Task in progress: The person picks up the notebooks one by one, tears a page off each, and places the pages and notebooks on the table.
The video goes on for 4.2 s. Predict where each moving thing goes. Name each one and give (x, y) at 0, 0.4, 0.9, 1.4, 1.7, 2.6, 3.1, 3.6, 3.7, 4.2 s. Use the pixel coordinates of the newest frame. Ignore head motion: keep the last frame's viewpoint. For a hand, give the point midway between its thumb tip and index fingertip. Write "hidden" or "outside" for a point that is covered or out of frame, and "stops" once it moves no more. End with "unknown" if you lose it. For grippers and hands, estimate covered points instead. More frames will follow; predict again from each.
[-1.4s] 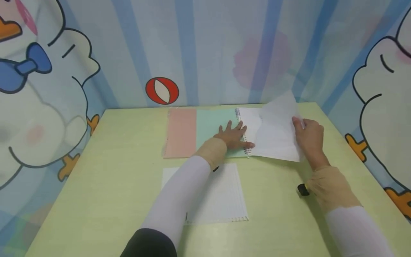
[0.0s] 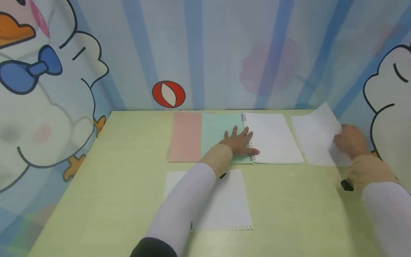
green spiral notebook: (249, 138) (249, 139) (249, 139) (249, 138) (249, 139) (249, 139) (251, 137) (257, 137) (259, 137) (265, 137)
left hand: (252, 140) (251, 140) (250, 134) (211, 128) (210, 135) (210, 134) (211, 123) (235, 120) (237, 124) (247, 134)
right hand: (331, 133) (330, 137) (296, 126) (279, 140) stops

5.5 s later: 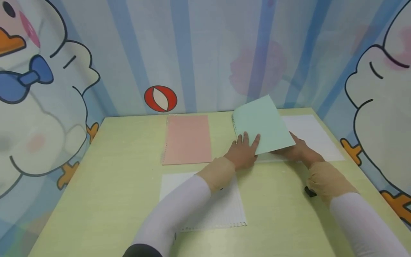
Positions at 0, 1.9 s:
right hand: (268, 139) (279, 134)

